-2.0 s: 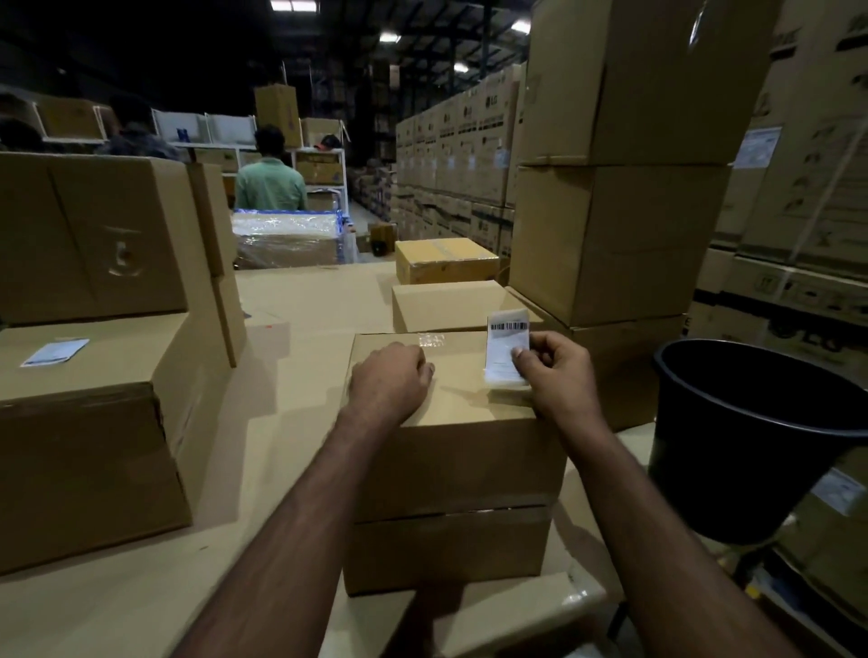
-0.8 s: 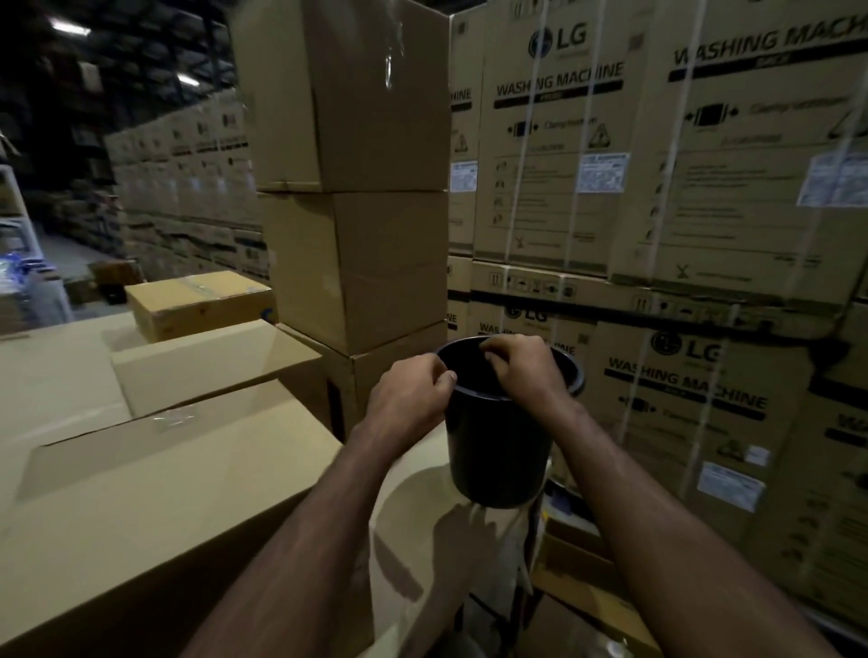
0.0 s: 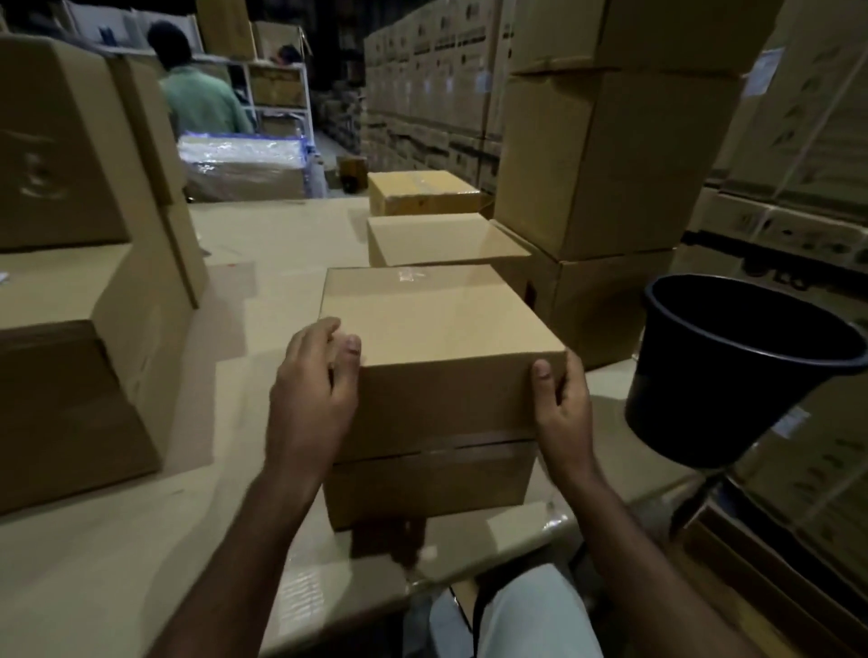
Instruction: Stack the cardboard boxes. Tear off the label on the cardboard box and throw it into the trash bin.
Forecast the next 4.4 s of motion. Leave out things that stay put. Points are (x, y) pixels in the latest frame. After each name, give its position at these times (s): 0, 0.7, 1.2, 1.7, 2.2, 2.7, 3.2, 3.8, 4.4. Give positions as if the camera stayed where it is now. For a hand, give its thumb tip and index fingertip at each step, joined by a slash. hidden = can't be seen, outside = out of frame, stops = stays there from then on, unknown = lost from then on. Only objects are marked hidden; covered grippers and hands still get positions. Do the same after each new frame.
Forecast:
cardboard box with taped seam: (434, 387) (411, 388) (265, 240) (459, 163) (482, 163) (477, 163) stops
plain cardboard box: (75, 373) (75, 373) (75, 373) (75, 373) (75, 373) (75, 373) (75, 373) (75, 373) outside
left hand: (350, 338)/(334, 314) (326, 429)/(284, 394) (143, 286)/(101, 263) (377, 174)/(355, 145) (408, 170)/(380, 158) (416, 164)/(390, 157) (338, 207)/(311, 190) outside outside
right hand: (537, 363)/(542, 345) (500, 427)/(499, 398) (414, 277)/(426, 240) (513, 192)/(555, 170) (512, 212)/(548, 165) (507, 214)/(527, 171) (440, 223)/(454, 176) (110, 374)/(127, 319) (37, 340)/(90, 305)

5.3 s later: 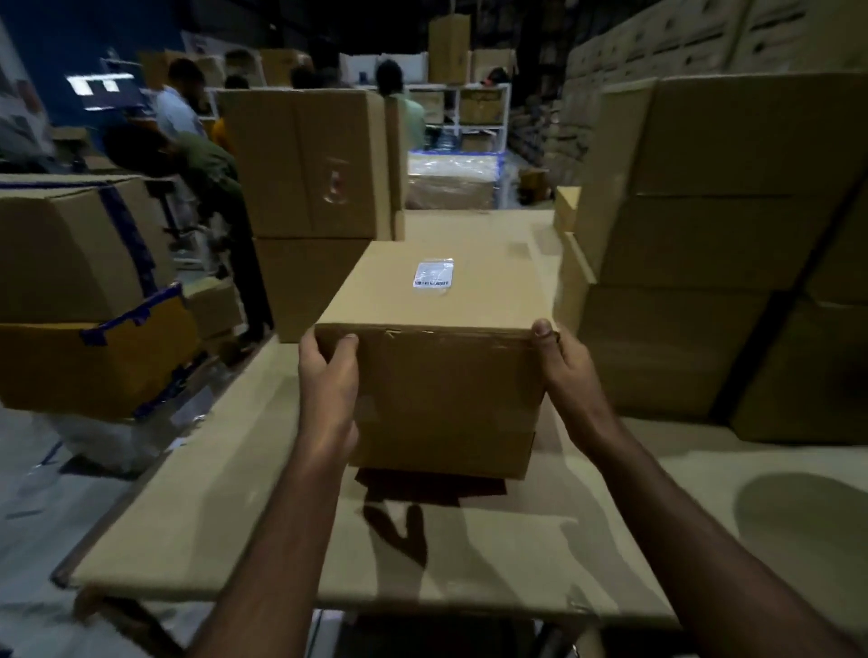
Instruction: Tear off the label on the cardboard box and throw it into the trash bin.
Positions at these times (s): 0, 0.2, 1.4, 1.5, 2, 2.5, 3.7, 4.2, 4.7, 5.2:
plain cardboard box: (441, 355) (490, 384) (498, 334) (498, 333) (490, 338) (493, 350) (499, 351) stops
white barcode label: (433, 274) (433, 274) (433, 274) (433, 274) (433, 274) (433, 274) (496, 325) (494, 324) stops
left hand: (348, 333)/(327, 313) (398, 350)/(384, 345) (436, 338)/(401, 324) (436, 336)/(401, 323) (439, 346)/(395, 323) (452, 224)/(439, 221) (446, 228)/(431, 231) stops
right hand: (537, 317)/(518, 328) (613, 345)/(591, 348) (609, 390)/(605, 357) (606, 386)/(603, 353) (511, 281)/(504, 251) (525, 290)/(516, 260) (517, 294)/(513, 273) (514, 301)/(509, 291) (503, 303)/(509, 296) (502, 301)/(508, 297)

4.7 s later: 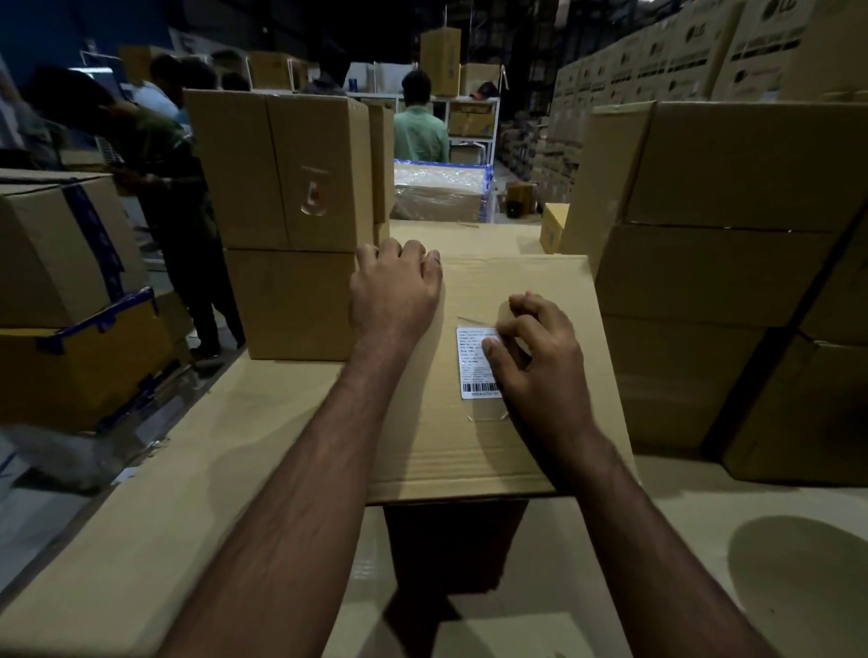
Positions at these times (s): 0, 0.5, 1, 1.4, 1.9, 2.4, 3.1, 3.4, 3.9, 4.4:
white barcode label: (477, 362) (476, 355) (473, 352) (476, 351) (476, 351) (479, 354) (484, 387) (486, 414) (511, 426) (502, 411)
right hand: (490, 339)/(496, 330) (489, 335)/(494, 331) (489, 333)/(495, 325) (499, 325)/(497, 321) (475, 346)/(505, 299) (475, 347)/(487, 326) (506, 396)/(488, 370) (514, 427)/(486, 389) (521, 432)/(496, 411) (517, 396)/(498, 402)

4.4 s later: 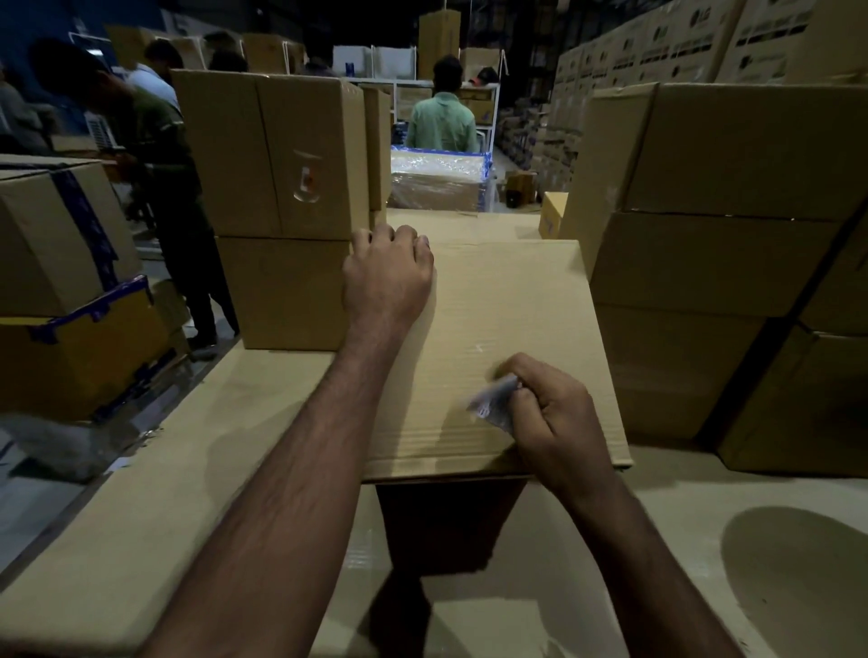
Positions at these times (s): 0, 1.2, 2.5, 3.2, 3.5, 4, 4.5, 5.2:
plain cardboard box: (488, 361) (487, 356) (488, 361) (489, 361) (487, 357) (488, 362) (475, 363) (458, 393)
white barcode label: (495, 402) (453, 392) (457, 373) (454, 375) (452, 370) (462, 416) (559, 352) (545, 316)
left hand: (417, 236)/(404, 239) (449, 247)/(408, 238) (450, 248)/(408, 236) (450, 249)/(408, 237) (450, 249)/(408, 237) (451, 250)/(411, 241) (433, 258)/(403, 229) (410, 296)/(396, 297)
right hand: (511, 386)/(492, 392) (462, 366)/(460, 332) (469, 350)/(470, 311) (471, 348)/(467, 312) (470, 346)/(466, 311) (481, 382)/(471, 338) (580, 345)/(573, 296) (565, 319)/(538, 301)

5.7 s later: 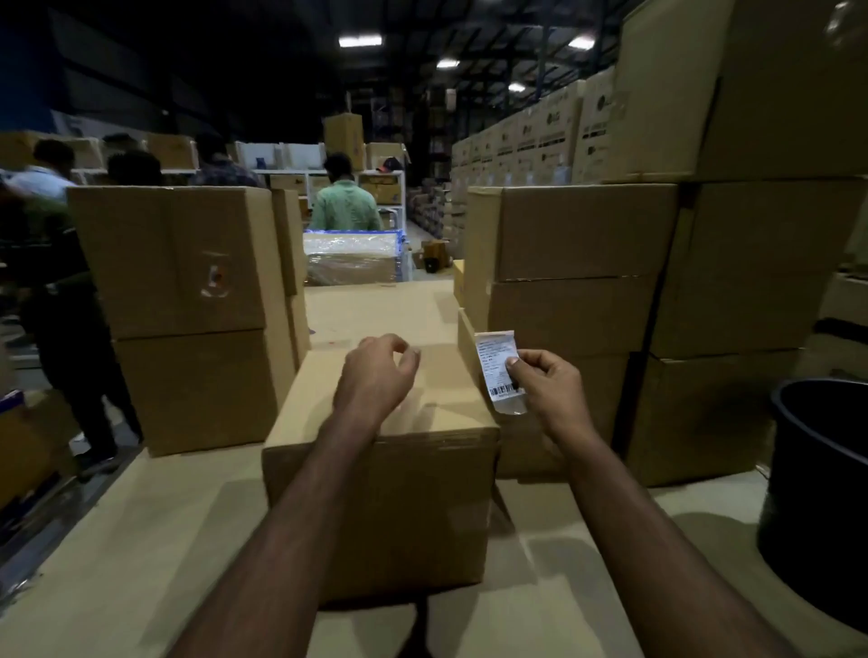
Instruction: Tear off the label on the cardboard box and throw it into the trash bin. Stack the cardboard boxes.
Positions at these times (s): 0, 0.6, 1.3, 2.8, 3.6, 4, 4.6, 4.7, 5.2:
plain cardboard box: (384, 461) (384, 461) (384, 461) (386, 460) (331, 128) outside (571, 66) (573, 74) (588, 80)
white barcode label: (499, 368) outside hidden hidden hidden hidden hidden hidden hidden
left hand: (414, 345)/(405, 343) (837, 380)/(819, 370) (611, 327)/(601, 309) (331, 529)/(295, 498) (247, 142)/(203, 117) (378, 66)/(362, 30) (498, 103)/(476, 70) (501, 108)/(478, 75) (518, 119)/(494, 81)
right hand: (510, 364)/(506, 363) outside (626, 355)/(618, 342) (440, 544)/(458, 487) (411, 200)/(440, 143) (555, 48)/(581, 8) (651, 97)/(675, 96) (653, 106)/(680, 96) (644, 149)/(677, 105)

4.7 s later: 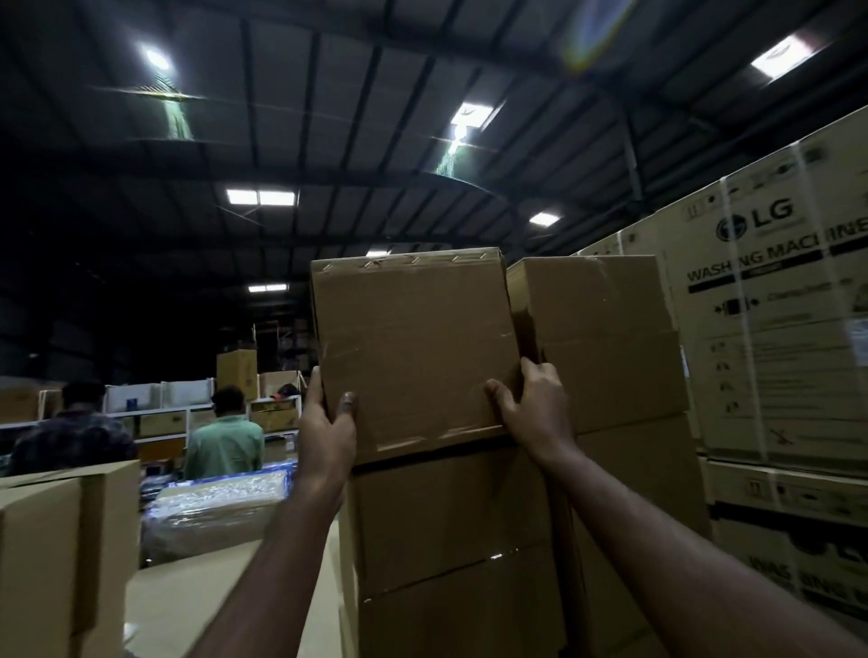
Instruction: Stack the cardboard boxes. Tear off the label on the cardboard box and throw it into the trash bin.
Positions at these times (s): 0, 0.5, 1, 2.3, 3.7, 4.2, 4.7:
cardboard box with red sticker: (34, 570) (34, 570) (34, 570) outside outside outside outside
left hand: (349, 391)/(324, 362) (367, 400)/(339, 367) (330, 413)/(298, 378) outside outside unknown
right hand: (490, 380)/(512, 368) (495, 416)/(511, 375) (456, 417)/(475, 371) outside outside outside outside

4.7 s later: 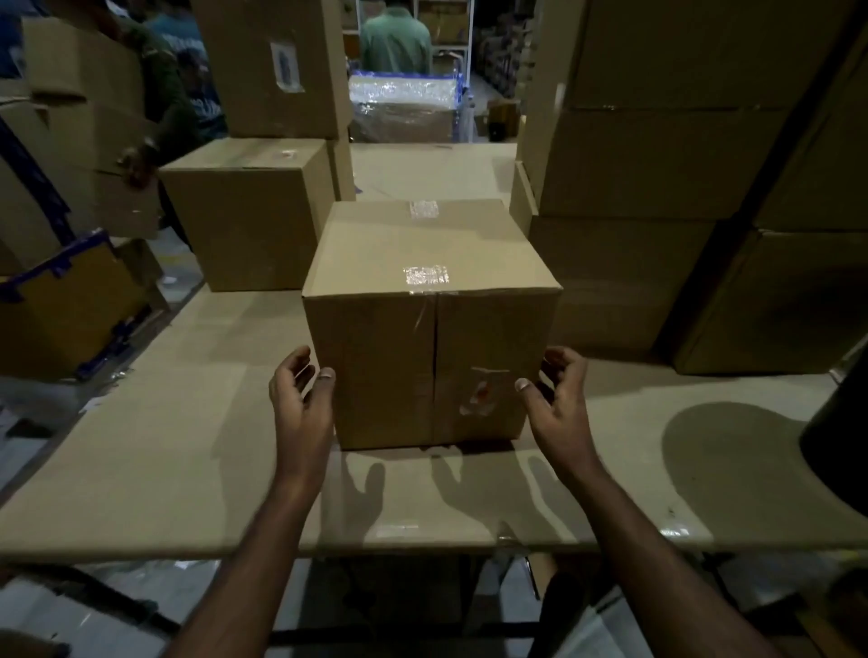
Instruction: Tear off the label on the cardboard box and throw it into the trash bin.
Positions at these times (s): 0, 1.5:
cardboard box with red sticker: (431, 326) (450, 314)
left hand: (323, 368)/(306, 346) (359, 231)/(285, 193)
right hand: (520, 381)/(544, 347) (564, 249)/(563, 224)

